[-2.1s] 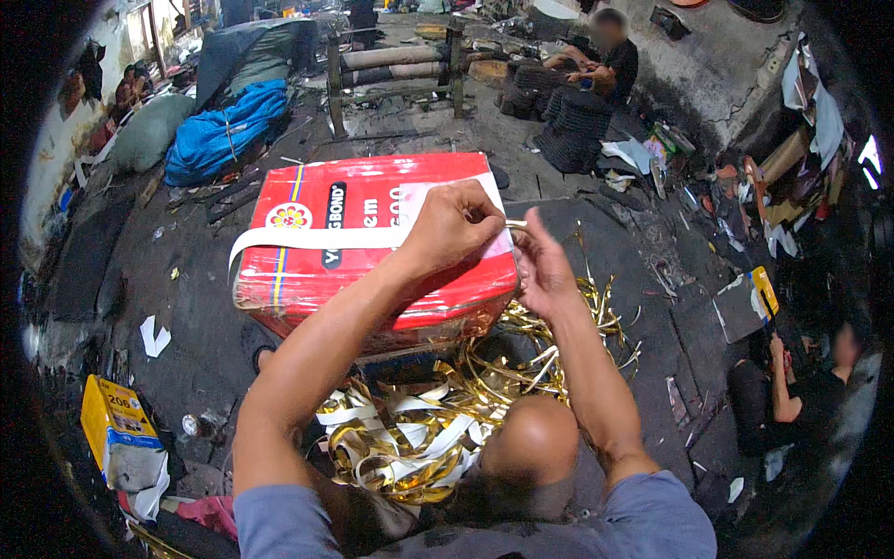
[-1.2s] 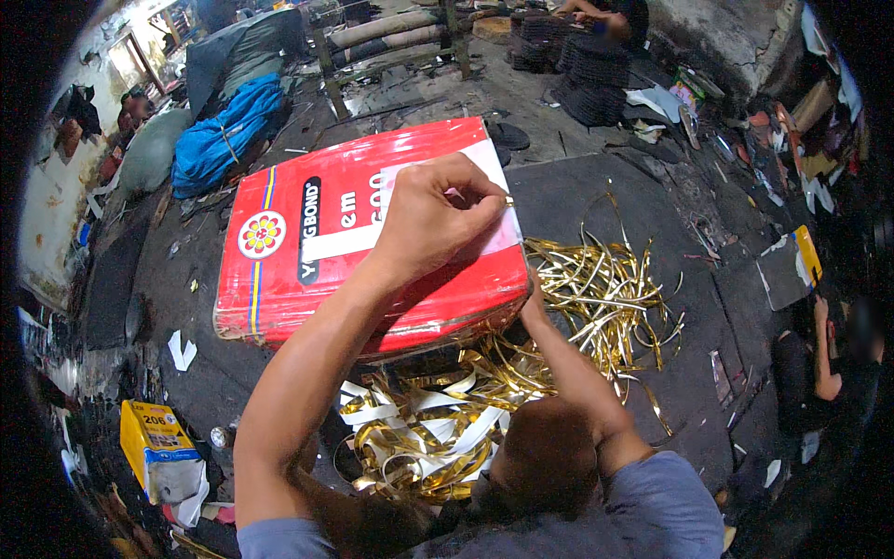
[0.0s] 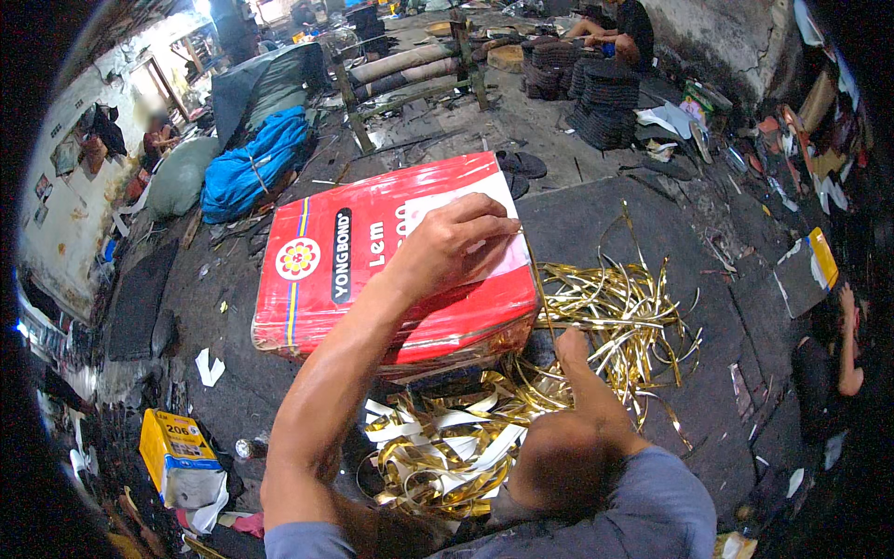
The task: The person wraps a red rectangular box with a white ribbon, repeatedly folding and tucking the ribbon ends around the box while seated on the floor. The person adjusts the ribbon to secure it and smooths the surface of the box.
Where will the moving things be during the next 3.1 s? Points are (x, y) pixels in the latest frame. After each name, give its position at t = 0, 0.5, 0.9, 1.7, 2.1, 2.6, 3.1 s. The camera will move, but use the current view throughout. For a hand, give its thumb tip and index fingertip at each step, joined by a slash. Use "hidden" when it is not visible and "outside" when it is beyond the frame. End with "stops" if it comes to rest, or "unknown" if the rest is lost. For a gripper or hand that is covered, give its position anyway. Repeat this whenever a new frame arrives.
white and gold ribbon strip: (539, 291) (583, 303) (682, 310) hidden hidden hidden hidden
white and gold ribbon strip: hidden hidden hidden hidden (503, 418) (410, 512) (406, 414)
left hand: (501, 244)/(511, 229) (531, 247)/(532, 215) (516, 411)/(514, 395) (501, 429)/(490, 419) (495, 433)/(486, 432) (380, 545)/(369, 524) (362, 414)/(361, 415)
right hand: (557, 336)/(562, 337) (573, 340)/(579, 337) (684, 315)/(677, 317) (618, 377)/(619, 373) (638, 439)/(631, 421) (453, 524)/(467, 506) (418, 436)/(398, 391)

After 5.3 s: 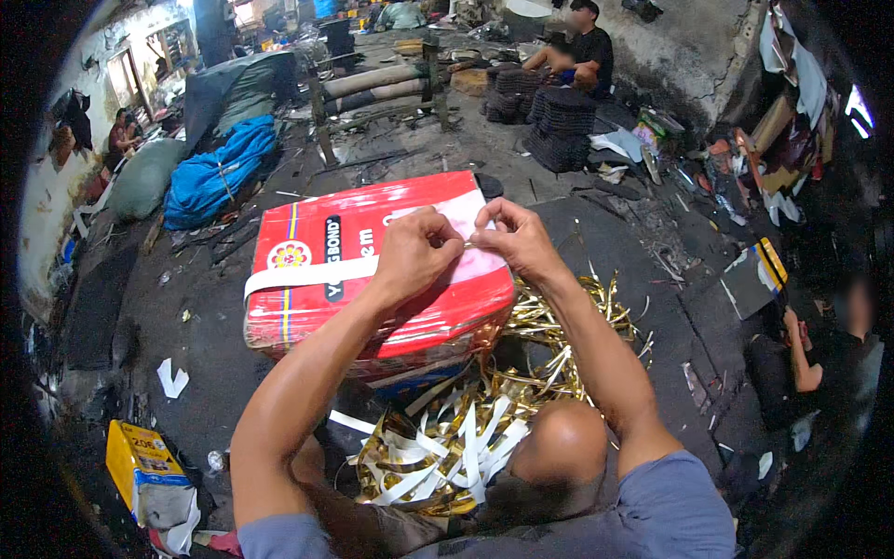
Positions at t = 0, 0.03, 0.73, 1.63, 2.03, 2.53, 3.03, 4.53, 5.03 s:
white and gold ribbon strip: (321, 274) (319, 276) (340, 280) (355, 276) (366, 268) (475, 238) (477, 270) (488, 235) (484, 233)
left hand: (459, 243)/(451, 243) (457, 246)/(450, 245) (479, 238)/(475, 239) (478, 236)/(474, 235) (475, 235)/(474, 234) (473, 231)/(469, 237) (474, 235)/(472, 237) (479, 246)/(476, 238) (470, 252)/(477, 238)
right hand: (472, 239)/(479, 232) (471, 240)/(478, 233) (492, 226)/(490, 245) (480, 217)/(482, 234) (476, 260)/(475, 270) (481, 303)/(481, 308) (491, 337)/(492, 338) (485, 229)/(498, 243) (491, 227)/(492, 240)

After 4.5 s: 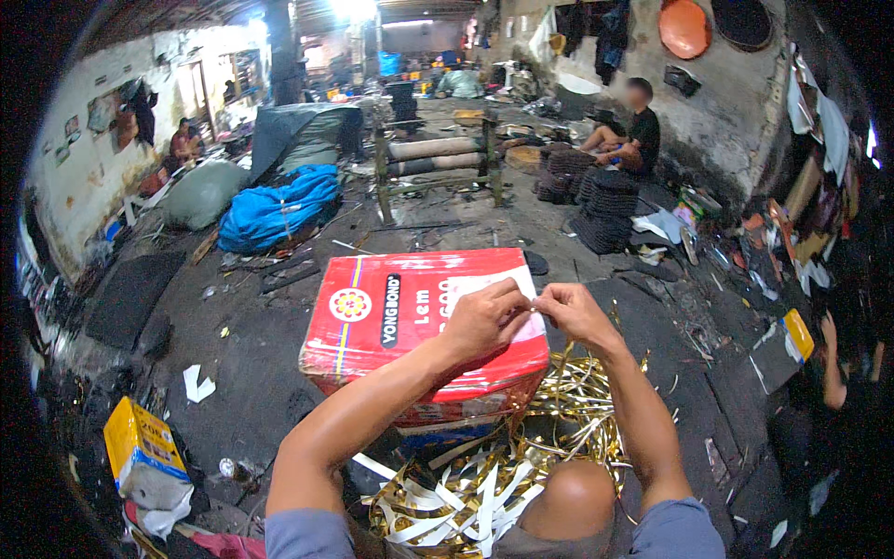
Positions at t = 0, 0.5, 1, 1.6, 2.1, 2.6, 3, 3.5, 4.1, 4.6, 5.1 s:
white and gold ribbon strip: (534, 306) (530, 305) (616, 318) hidden hidden hidden hidden hidden hidden hidden hidden
white and gold ribbon strip: hidden hidden hidden hidden (521, 454) (524, 495) (573, 436) (630, 382) (391, 327) (379, 317) (370, 314)
left hand: (525, 315)/(523, 308) (517, 320)/(524, 309) (539, 321)/(545, 294) (475, 470)/(468, 470) (493, 444)/(494, 443) (540, 498)/(519, 426) (529, 497)/(530, 489) (528, 476)/(514, 400) (294, 319)/(287, 302) (501, 316)/(499, 306) (508, 320)/(508, 312)
right hand: (531, 301)/(542, 315) (537, 300)/(537, 312) (610, 275)/(608, 283) (625, 399)/(619, 389) (554, 441)/(553, 436) (597, 442)/(599, 431) (669, 297)/(673, 306) (659, 357)/(652, 346) (509, 309)/(515, 294) (518, 315)/(524, 303) (527, 323)/(528, 314)

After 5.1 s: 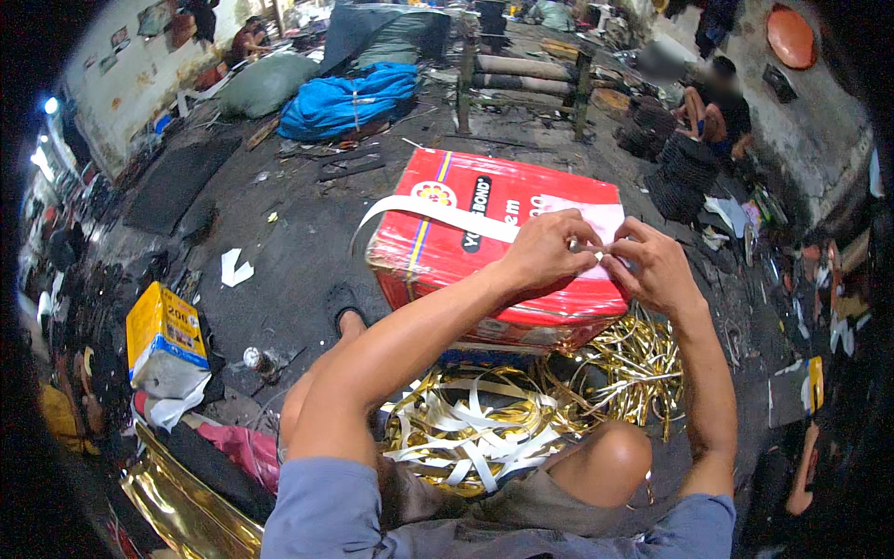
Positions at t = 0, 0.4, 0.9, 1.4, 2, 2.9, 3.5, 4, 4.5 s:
white and gold ribbon strip: (450, 215) (463, 219) (462, 225) (475, 232) (476, 235) (578, 264) (577, 293) (587, 304) (592, 343)
left hand: (591, 255)/(591, 248) (590, 250)/(586, 244) (585, 245)/(579, 241) (608, 251)/(604, 250) (611, 249)/(608, 246) (603, 244)/(600, 249) (599, 251)/(608, 248) (609, 255)/(624, 247) (611, 273)/(624, 234)
right hand: (608, 264)/(611, 255) (608, 255)/(612, 247) (609, 240)/(615, 248) (622, 242)/(626, 261) (614, 216)/(615, 234) (554, 328)/(556, 335) (561, 352)/(563, 354) (578, 359)/(578, 363) (589, 365)/(591, 369)

